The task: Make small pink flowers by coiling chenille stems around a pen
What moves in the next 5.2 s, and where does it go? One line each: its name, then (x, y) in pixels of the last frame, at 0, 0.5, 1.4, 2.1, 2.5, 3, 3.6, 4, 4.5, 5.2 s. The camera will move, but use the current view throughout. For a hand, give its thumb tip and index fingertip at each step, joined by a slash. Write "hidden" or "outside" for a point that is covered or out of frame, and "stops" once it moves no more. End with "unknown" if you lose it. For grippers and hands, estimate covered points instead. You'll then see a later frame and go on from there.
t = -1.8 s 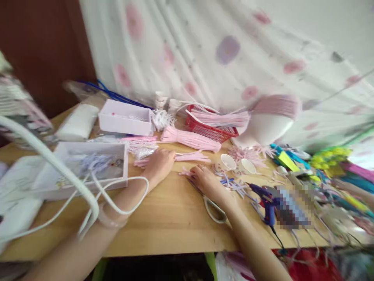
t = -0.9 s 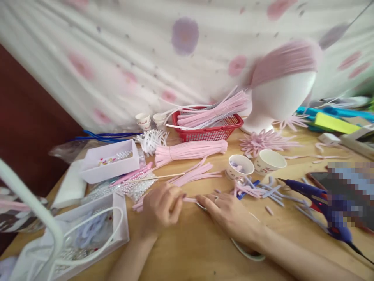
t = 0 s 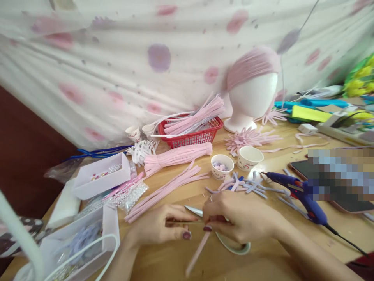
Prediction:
pink chenille stem: (200, 248) (187, 218) (174, 210) (187, 215) (182, 208) (177, 200) (186, 213) (176, 193) (182, 204) (181, 195)
thin wooden stick: (182, 222) (196, 211) (181, 202) (193, 211) (191, 199) (185, 189) (193, 209) (179, 189) (190, 197) (184, 186)
left hand: (194, 236)/(207, 221) (194, 222)/(193, 221) (179, 214)/(182, 204) (190, 214)/(190, 216) (184, 208)/(185, 201) (180, 195)/(176, 200) (188, 214)/(188, 215) (175, 201)/(180, 190) (186, 203)/(189, 202) (181, 195)/(186, 186)
right hand: (208, 226)/(211, 231) (197, 209)/(196, 211) (201, 200)/(196, 204) (199, 195)/(197, 199) (201, 190)/(202, 197) (194, 216)/(193, 222) (203, 190)/(201, 193) (197, 192)/(192, 194) (204, 197)/(198, 203) (193, 216)/(192, 224)

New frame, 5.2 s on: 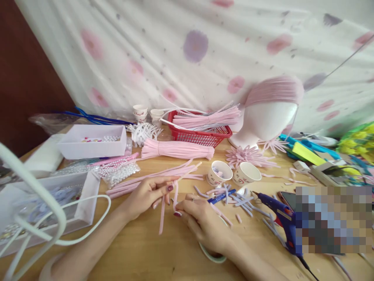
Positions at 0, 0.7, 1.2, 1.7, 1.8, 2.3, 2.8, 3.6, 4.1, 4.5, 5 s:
pink chenille stem: (173, 186) (182, 199) (182, 197) (181, 196) (180, 197) (181, 196) (184, 187) (185, 194) (195, 191) (192, 202) (186, 202)
thin wooden stick: (179, 178) (196, 190) (196, 189) (196, 189) (195, 189) (195, 189) (184, 185) (186, 190) (199, 189) (191, 203) (194, 197)
left hand: (175, 185)/(179, 179) (183, 206)/(187, 197) (181, 202)/(178, 194) (181, 202)/(179, 195) (181, 203)/(180, 196) (181, 202)/(180, 190) (182, 193)/(183, 192) (184, 198)/(178, 204) (184, 197)/(176, 211) (180, 198)/(185, 194) (183, 200)/(185, 197)
right hand: (180, 210)/(176, 218) (191, 185)/(183, 194) (191, 185)/(191, 198) (190, 185)/(189, 196) (189, 186)/(190, 197) (191, 185)/(190, 197) (194, 184)/(192, 186) (186, 190)/(180, 193) (189, 192)/(194, 199) (185, 209)/(190, 211) (193, 201)/(192, 199)

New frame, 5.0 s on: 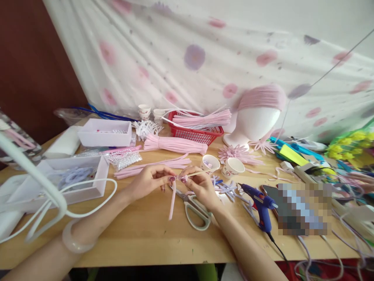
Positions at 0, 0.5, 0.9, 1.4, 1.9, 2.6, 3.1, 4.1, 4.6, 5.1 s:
pink chenille stem: (178, 180) (180, 180) (179, 181) (177, 176) (190, 170) (194, 163) (174, 179) (177, 184) (176, 178) (174, 182)
thin wooden stick: (184, 177) (187, 176) (187, 177) (182, 169) (183, 168) (155, 161) (170, 168) stops
left hand: (175, 178)/(178, 178) (175, 181)/(175, 182) (177, 182)/(175, 184) (176, 176)/(175, 177) (176, 176)/(176, 173) (158, 161)/(157, 156) (175, 181)/(179, 175) (172, 178)/(173, 177) (173, 174)/(173, 174) (177, 177)/(176, 177)
right hand: (183, 179)/(182, 178) (180, 180)/(176, 183) (173, 190)/(172, 185) (178, 179)/(178, 177) (189, 171)/(187, 171) (196, 166)/(193, 166) (180, 183)/(173, 179) (194, 164)/(183, 175) (179, 182)/(178, 195) (175, 186)/(177, 196)

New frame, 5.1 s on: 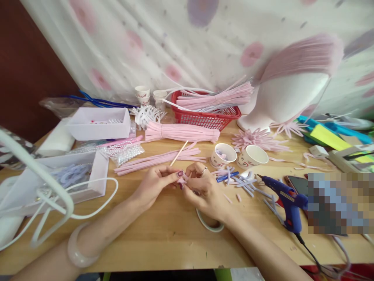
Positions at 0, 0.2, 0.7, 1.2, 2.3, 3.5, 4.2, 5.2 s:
pink chenille stem: (181, 180) (181, 180) (182, 179) (180, 174) (181, 171) (187, 196) (188, 194) (183, 197)
left hand: (185, 174)/(184, 174) (185, 174)/(184, 173) (184, 173)/(181, 173) (181, 170)/(178, 168) (179, 169)/(175, 168) (188, 186)/(187, 185) (188, 198)/(184, 186) (186, 192)/(185, 192)
right hand: (183, 185)/(185, 197) (183, 186)/(185, 196) (185, 184)/(185, 196) (184, 186)/(177, 186) (187, 182)/(180, 178) (185, 174)/(193, 189) (188, 171)/(196, 186) (191, 172)/(198, 185)

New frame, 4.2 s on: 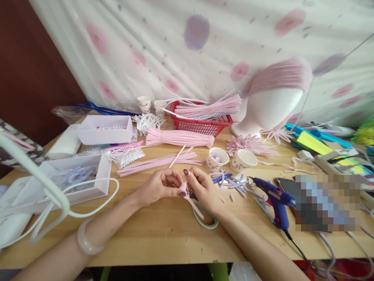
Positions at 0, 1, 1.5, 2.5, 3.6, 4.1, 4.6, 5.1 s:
pink chenille stem: (185, 191) (180, 193) (180, 188) (172, 173) (180, 186) (183, 180) (186, 190) (185, 181)
left hand: (185, 194)/(181, 184) (183, 188)/(182, 189) (182, 189)/(180, 190) (179, 167)/(174, 174) (183, 185)/(183, 190) (179, 179)/(180, 188) (186, 190)/(188, 195) (183, 182)/(179, 193)
right hand: (185, 171)/(192, 185) (188, 171)/(194, 184) (198, 164)/(203, 177) (179, 194)/(186, 203) (183, 185)/(186, 190) (187, 177)/(188, 184) (189, 187)/(186, 189) unknown

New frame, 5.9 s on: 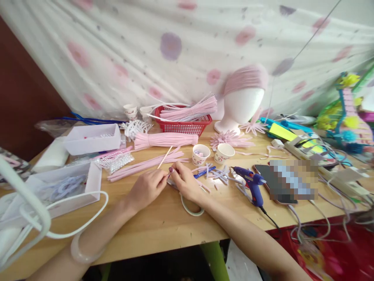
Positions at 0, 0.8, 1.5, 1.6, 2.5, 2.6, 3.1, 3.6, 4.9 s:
left hand: (169, 177)/(167, 183) (164, 169)/(167, 170) (162, 169)/(164, 170) (163, 169)/(165, 170) (163, 170)/(165, 173) (164, 170)/(165, 174) (167, 171)/(168, 173) (165, 176)/(166, 178) (165, 175)/(163, 183)
right hand: (171, 169)/(174, 175) (173, 169)/(170, 166) (167, 173)/(166, 169) (167, 173)/(166, 169) (169, 171)/(170, 171) (169, 170)/(170, 171) (170, 170)/(173, 168) (168, 172)/(173, 168) (167, 177)/(169, 184)

